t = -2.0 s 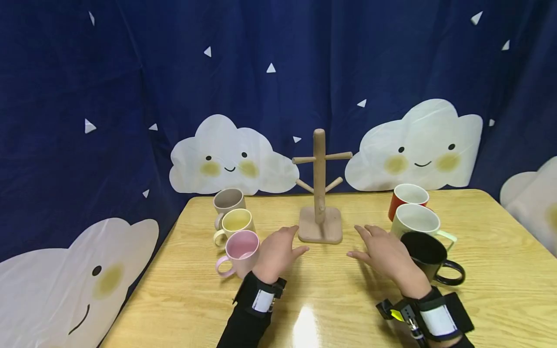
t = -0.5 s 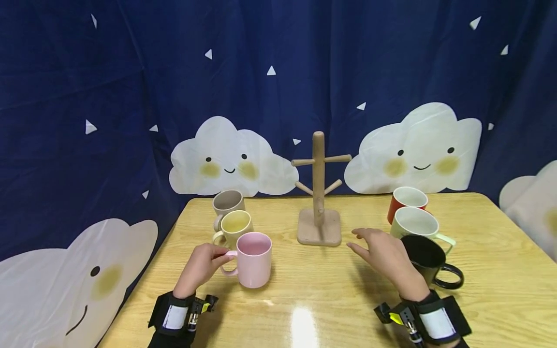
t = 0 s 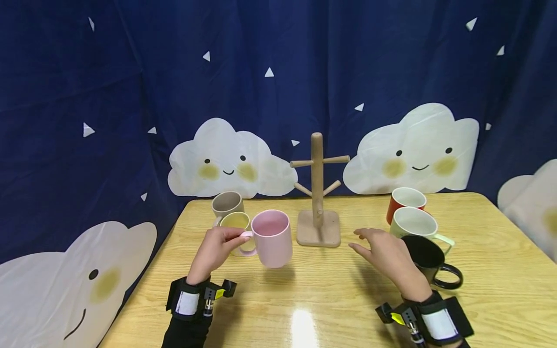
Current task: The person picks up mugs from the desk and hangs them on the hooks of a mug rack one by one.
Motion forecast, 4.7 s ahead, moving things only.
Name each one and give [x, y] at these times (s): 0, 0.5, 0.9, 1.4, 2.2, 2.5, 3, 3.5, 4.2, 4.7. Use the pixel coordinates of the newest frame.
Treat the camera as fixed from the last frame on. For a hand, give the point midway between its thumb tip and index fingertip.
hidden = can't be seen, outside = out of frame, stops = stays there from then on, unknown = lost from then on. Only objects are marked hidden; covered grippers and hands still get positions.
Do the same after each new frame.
pink mug: [272, 239] [312, 244] [323, 252] [325, 254] [324, 255] [325, 256] [327, 255] [337, 242] [337, 228] [336, 223]
left hand: [253, 237] [290, 237] [303, 242] [304, 244] [304, 244] [305, 245] [307, 244] [291, 230] [284, 228] [285, 230]
right hand: [355, 240] [355, 240] [357, 240] [356, 242] [345, 220] [329, 236] [328, 239] [342, 228] [345, 216] [345, 212]

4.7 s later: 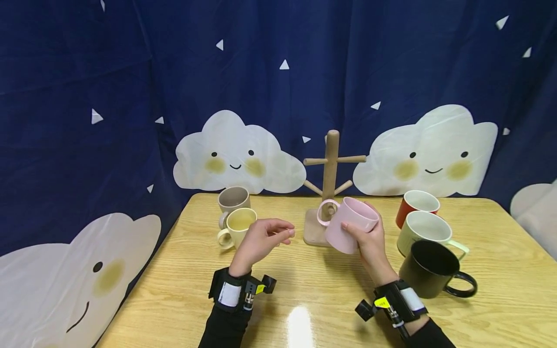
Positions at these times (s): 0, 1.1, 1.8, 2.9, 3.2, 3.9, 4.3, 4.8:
left hand: [296, 230] [301, 234] [305, 236] stops
right hand: [357, 214] [355, 211] [351, 214] [368, 207] [380, 198] [367, 204] [358, 212] [353, 195]

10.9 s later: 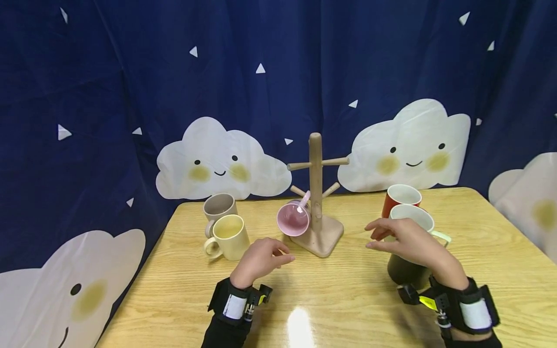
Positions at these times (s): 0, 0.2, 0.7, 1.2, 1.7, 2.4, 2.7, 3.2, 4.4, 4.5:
pale yellow mug: [231, 237] [231, 237] [231, 237] [231, 237] [231, 237] [240, 236] [245, 227] [258, 235] [325, 253] [326, 255]
left hand: [295, 257] [287, 249] [207, 231] [214, 243] [214, 243] [221, 236] [223, 228] [236, 232] [302, 245] [302, 247]

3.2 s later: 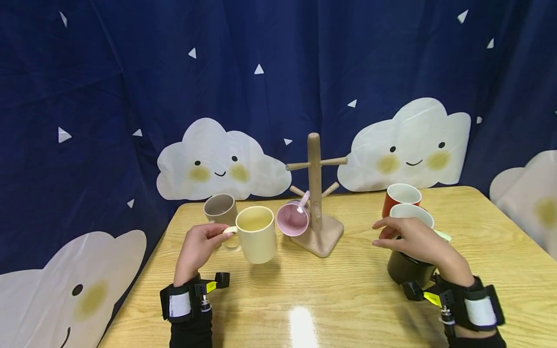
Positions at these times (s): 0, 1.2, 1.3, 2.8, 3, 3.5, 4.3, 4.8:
pale yellow mug: [257, 235] [324, 253] [325, 255] [325, 254] [326, 253] [347, 236] [346, 228] [346, 227]
left hand: [235, 232] [301, 245] [301, 246] [302, 244] [302, 242] [282, 233] [280, 239] [284, 243]
right hand: [375, 236] [376, 236] [375, 237] [321, 242] [323, 242] [343, 228] [346, 220] [348, 217]

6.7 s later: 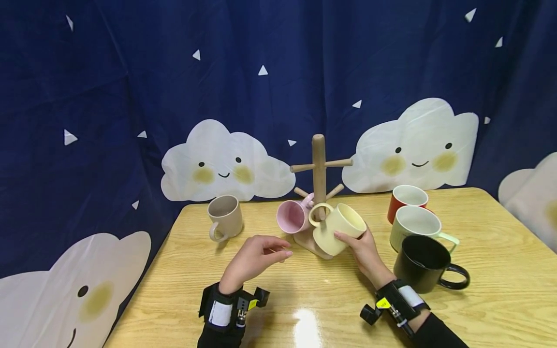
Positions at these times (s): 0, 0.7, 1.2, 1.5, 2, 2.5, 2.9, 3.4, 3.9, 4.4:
right hand: [343, 223] [343, 227] [347, 226] [349, 224] [379, 200] [377, 202] [378, 223] [376, 249] [355, 164] [315, 140]

